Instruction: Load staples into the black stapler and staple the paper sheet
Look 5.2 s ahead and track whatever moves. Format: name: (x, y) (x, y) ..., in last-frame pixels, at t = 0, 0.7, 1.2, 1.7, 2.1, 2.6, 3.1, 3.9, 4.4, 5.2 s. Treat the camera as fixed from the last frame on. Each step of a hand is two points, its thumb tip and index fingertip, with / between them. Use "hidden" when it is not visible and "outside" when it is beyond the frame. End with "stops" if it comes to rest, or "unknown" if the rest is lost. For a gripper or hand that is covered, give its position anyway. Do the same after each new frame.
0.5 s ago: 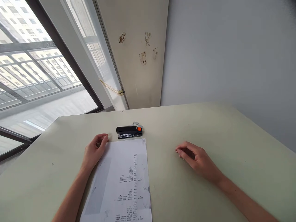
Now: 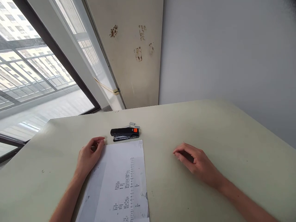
black stapler: (125, 133) (125, 133) (125, 133) (125, 133) (125, 133) (125, 133) (125, 133) (125, 133) (124, 133) (179, 157)
left hand: (104, 141)/(104, 141) (104, 142)/(105, 141) (104, 142)/(105, 141) (105, 142)/(105, 141) (104, 142)/(105, 142) (104, 142)/(105, 142) (104, 142)/(105, 142) (106, 138)/(106, 134) (122, 134)/(119, 128) (182, 162)/(176, 154)
right hand: (177, 153)/(176, 159) (177, 153)/(176, 159) (177, 154)/(176, 159) (177, 154)/(176, 159) (177, 154)/(175, 159) (177, 153)/(176, 159) (177, 154)/(175, 159) (177, 154)/(175, 159) (177, 154)/(175, 159) (195, 139)/(189, 141)

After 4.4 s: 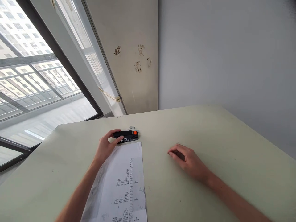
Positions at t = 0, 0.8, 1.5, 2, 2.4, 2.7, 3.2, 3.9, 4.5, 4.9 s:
black stapler: (126, 136) (172, 154) (178, 161) (177, 163) (178, 162) (178, 162) (186, 160) (190, 161) stops
left hand: (123, 136)/(121, 131) (173, 157)/(168, 151) (170, 171)/(167, 155) (165, 169)/(164, 159) (163, 167)/(164, 161) (163, 166)/(165, 162) (160, 164)/(164, 162) (162, 167)/(162, 157) (135, 132)/(137, 129) (137, 132)/(139, 133)
right hand: (171, 153)/(170, 157) (186, 139)/(182, 142) (183, 145)/(180, 149) (182, 144)/(176, 149) (176, 167)/(175, 160) (176, 168)/(175, 162) (185, 166)/(185, 161) (197, 142)/(190, 147) stops

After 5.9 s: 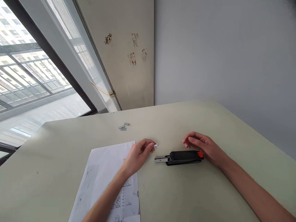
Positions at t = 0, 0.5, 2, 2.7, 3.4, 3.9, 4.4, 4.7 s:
strip of staples: (155, 146) (146, 142) (146, 147) (151, 144) (162, 159) stops
left hand: (153, 142)/(154, 146) (144, 137)/(147, 147) (146, 141)/(147, 141) (153, 145)/(154, 144) (165, 161)/(165, 160) (163, 161)/(164, 160) (163, 163)/(163, 160) (163, 164)/(163, 160)

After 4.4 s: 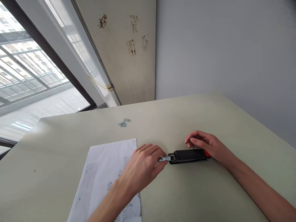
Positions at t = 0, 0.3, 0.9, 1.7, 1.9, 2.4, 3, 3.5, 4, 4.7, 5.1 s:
black stapler: (189, 156) (189, 156) (189, 156) (189, 156) (189, 156) (189, 156) (187, 157) (185, 160) (183, 163) (182, 164) (180, 160)
printed paper sheet: (108, 180) (108, 180) (108, 180) (108, 180) (108, 180) (108, 180) (108, 180) (108, 180) (108, 180) (108, 180) (113, 192)
strip of staples: (166, 158) (166, 159) (164, 159) (165, 158) (164, 158) (163, 159) (168, 162) (169, 166) hidden hidden hidden
left hand: (166, 162)/(166, 158) (166, 162)/(166, 159) (166, 162)/(166, 160) (168, 158)/(167, 160) (168, 159)/(167, 161) (162, 164)/(162, 159) (169, 167)/(167, 162) (169, 171)/(166, 164) (170, 170)/(165, 163) (171, 172)/(166, 164) (135, 141)/(135, 140)
right hand: (190, 138)/(188, 144) (190, 138)/(188, 144) (190, 138)/(187, 144) (190, 139)/(188, 145) (190, 139)/(187, 145) (190, 145)/(186, 147) (186, 163)/(182, 158) (186, 168)/(182, 161) (180, 171)/(178, 164) (181, 173)/(177, 165) (178, 168)/(177, 161)

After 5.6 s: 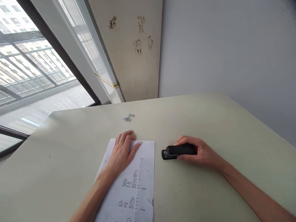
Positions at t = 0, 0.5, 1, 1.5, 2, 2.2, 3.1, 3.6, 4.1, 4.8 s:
black stapler: (180, 151) (181, 151) (184, 157) (188, 161) (189, 162) (189, 162) (189, 165) (186, 168) (189, 165) (189, 165)
printed paper sheet: (127, 180) (130, 184) (117, 192) (120, 194) (123, 189) (123, 189) (119, 193) (118, 194) (115, 194) (114, 195)
left hand: (138, 144)/(137, 142) (146, 150)/(144, 147) (159, 165)/(157, 152) (163, 178)/(162, 155) (165, 180)/(163, 155) (164, 180)/(163, 154) (164, 180)/(163, 155) (164, 180)/(164, 154) (164, 182)/(163, 155) (163, 179)/(161, 155)
right hand: (178, 157)/(176, 151) (178, 158)/(176, 151) (183, 165)/(178, 158) (189, 169)/(182, 162) (190, 170)/(183, 163) (191, 172)/(183, 164) (192, 175)/(183, 166) (168, 151)/(165, 142) (159, 148)/(160, 143) (160, 149)/(160, 143)

